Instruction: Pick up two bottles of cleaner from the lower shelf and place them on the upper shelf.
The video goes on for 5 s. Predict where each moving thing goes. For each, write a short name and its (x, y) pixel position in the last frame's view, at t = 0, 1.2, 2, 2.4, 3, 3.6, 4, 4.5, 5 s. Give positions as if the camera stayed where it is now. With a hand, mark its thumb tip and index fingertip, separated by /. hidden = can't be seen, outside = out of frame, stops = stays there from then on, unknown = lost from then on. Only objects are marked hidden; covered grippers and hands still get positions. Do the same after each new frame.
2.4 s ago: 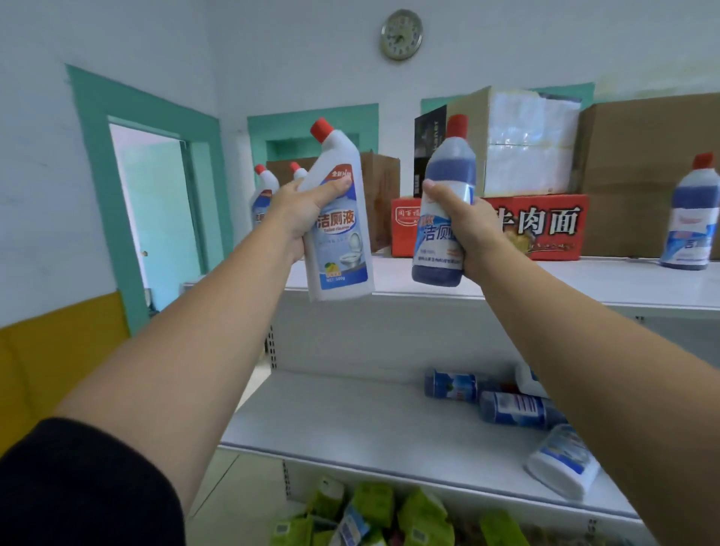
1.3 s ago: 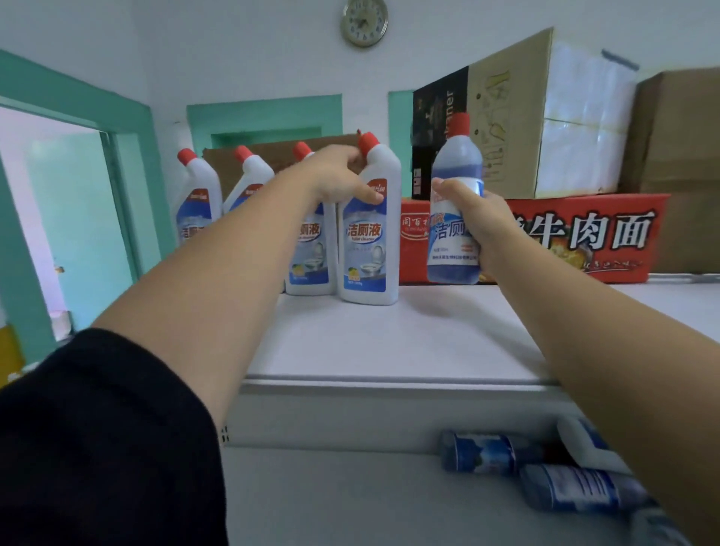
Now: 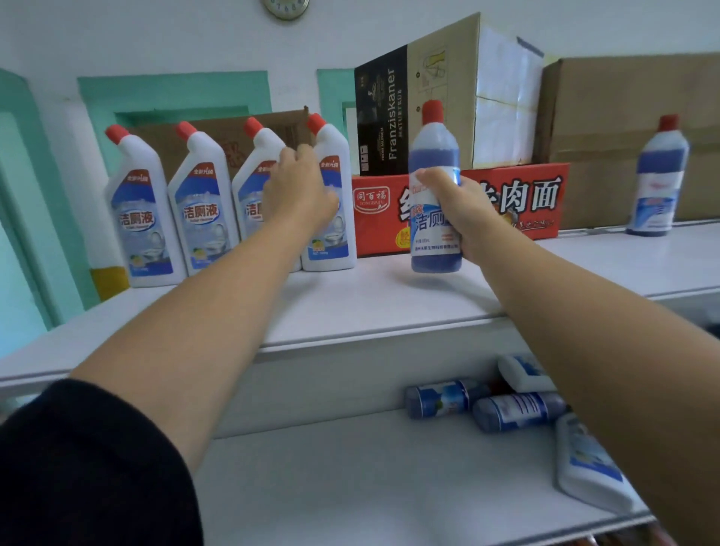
dark blue cleaner bottle with white label: (434, 191) outside (719, 165) (705, 174) (715, 174) (707, 187) stops
left hand: (330, 189)/(314, 167) outside (652, 222)/(619, 224) (649, 228)/(617, 230) (672, 235)/(634, 239) outside outside (686, 498)/(636, 491) (517, 445)/(493, 431)
right hand: (413, 175)/(420, 187) outside (711, 162)/(692, 157) (696, 173)/(674, 168) (698, 211)/(689, 212) outside outside outside (608, 431)/(606, 420)

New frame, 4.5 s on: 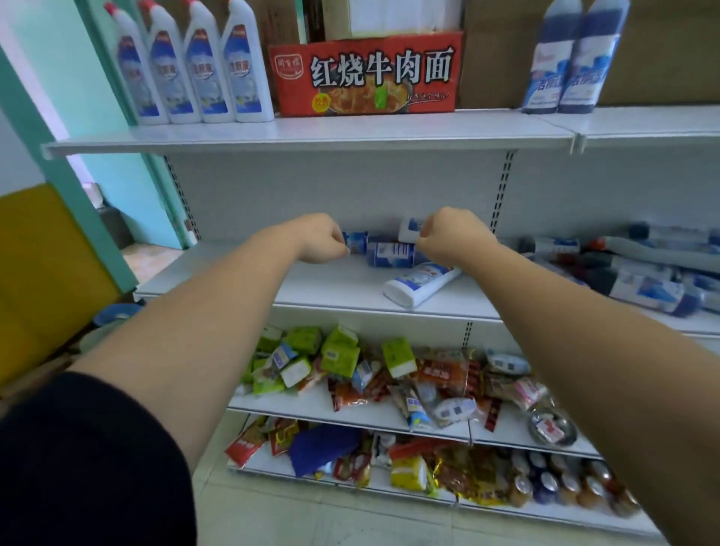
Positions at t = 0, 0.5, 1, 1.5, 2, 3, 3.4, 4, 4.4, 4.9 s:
purple cleaner bottle with cartoon label: (356, 242) (356, 242) (366, 247) (350, 257) (357, 259) (419, 142) (352, 83) (157, 57) (69, 50) (53, 67)
white angled-neck cleaner bottle: (422, 284) (422, 284) (422, 295) (431, 291) (417, 260) (499, 115) (428, 46) (180, 25) (129, 38) (91, 60)
left hand: (345, 247)/(340, 251) (353, 257)/(350, 251) (353, 253)/(352, 232) (352, 255)/(341, 251) (354, 242)/(358, 260) (436, 84)/(447, 129) (356, 25)/(375, 67) (130, 3)/(165, 39) (48, 9)/(70, 39) (29, 31)/(49, 56)
right hand: (428, 242)/(433, 251) (427, 263)/(440, 262) (406, 263)/(438, 275) (419, 270)/(451, 267) (405, 242)/(425, 244) (487, 75)/(498, 79) outside/(435, 6) (166, 3)/outside (117, 21)/(144, 15) (84, 50)/(106, 45)

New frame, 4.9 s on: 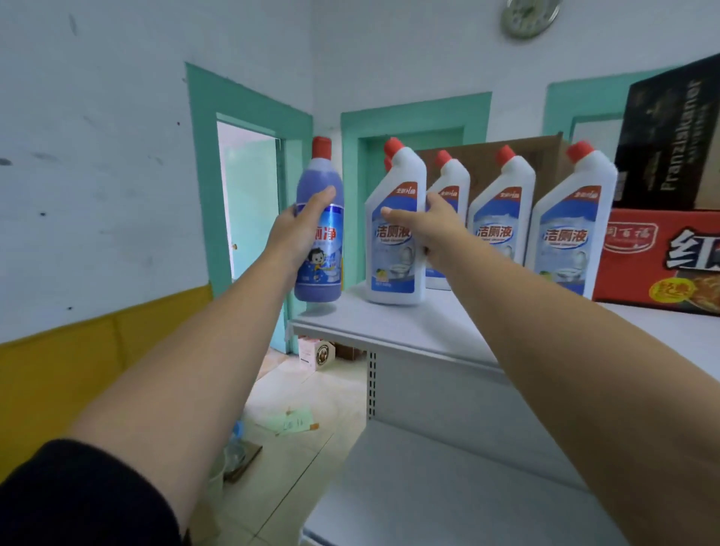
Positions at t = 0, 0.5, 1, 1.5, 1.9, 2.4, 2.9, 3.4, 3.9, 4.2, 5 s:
purple cleaner bottle with cartoon label: (319, 223) (334, 227) (350, 227) (369, 211) (526, 211) hidden hidden hidden hidden hidden hidden
left hand: (333, 191)/(331, 214) (344, 199)/(344, 219) (355, 201)/(360, 218) (377, 186)/(383, 205) (559, 170)/(561, 196) unknown
right hand: (379, 212)/(399, 206) (378, 233)/(401, 220) (379, 230)/(408, 219) (443, 281)/(453, 284) (650, 323)/(658, 325) unknown

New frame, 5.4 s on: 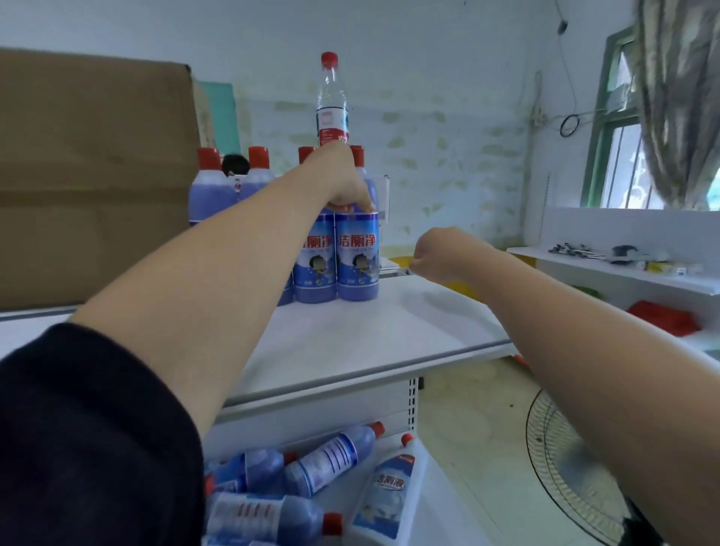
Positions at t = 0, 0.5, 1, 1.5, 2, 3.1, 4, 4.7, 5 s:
left hand: (375, 207)/(351, 186) (357, 214)/(343, 186) (289, 347)/(278, 357) outside unknown
right hand: (414, 262)/(424, 265) (431, 276)/(436, 282) (354, 325)/(362, 321) outside unknown

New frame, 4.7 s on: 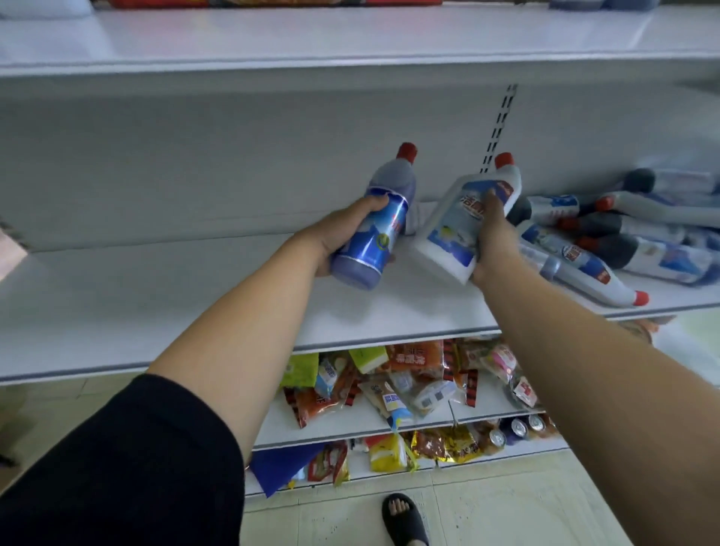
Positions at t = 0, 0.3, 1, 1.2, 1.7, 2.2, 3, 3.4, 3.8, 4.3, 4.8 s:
purple cleaner bottle with cartoon label: (377, 222) (425, 242) (588, 283) outside outside outside hidden outside outside outside outside
white angled-neck cleaner bottle: (469, 223) (506, 254) outside outside hidden hidden hidden outside outside outside outside
left hand: (386, 204)/(392, 228) (439, 213)/(448, 248) (680, 245)/(637, 282) outside outside unknown
right hand: (484, 190)/(470, 208) (513, 218)/(507, 233) outside/(708, 273) outside unknown

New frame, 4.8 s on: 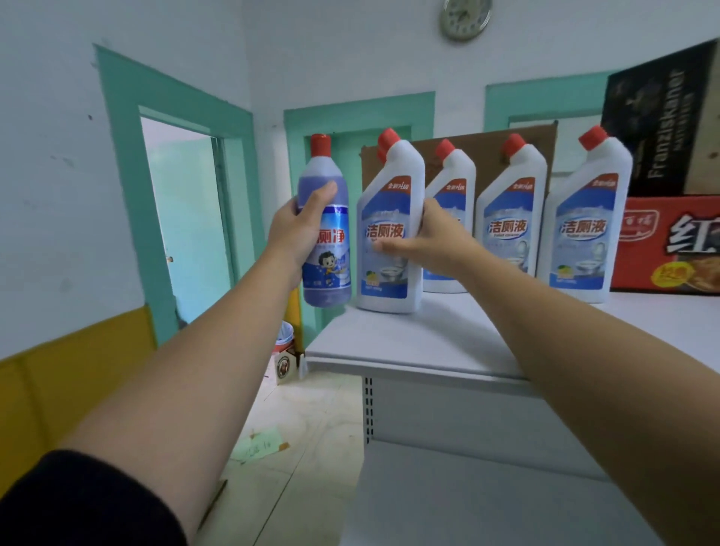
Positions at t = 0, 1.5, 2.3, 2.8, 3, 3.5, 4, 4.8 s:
purple cleaner bottle with cartoon label: (324, 224) (342, 224) (363, 238) (364, 237) (367, 236) (513, 228) outside hidden
white angled-neck cleaner bottle: (390, 227) (434, 227) (457, 226) (454, 225) (450, 221) (450, 221) (450, 221) hidden
left hand: (338, 187)/(333, 205) (352, 184)/(349, 202) (371, 195)/(369, 213) (373, 198)/(372, 214) (382, 199)/(379, 214) (554, 171)/(530, 191) outside unknown
right hand: (371, 243)/(397, 216) (425, 245)/(446, 219) (448, 242)/(473, 222) (444, 252)/(469, 249) (450, 262)/(471, 270) (625, 298)/(633, 302) outside unknown

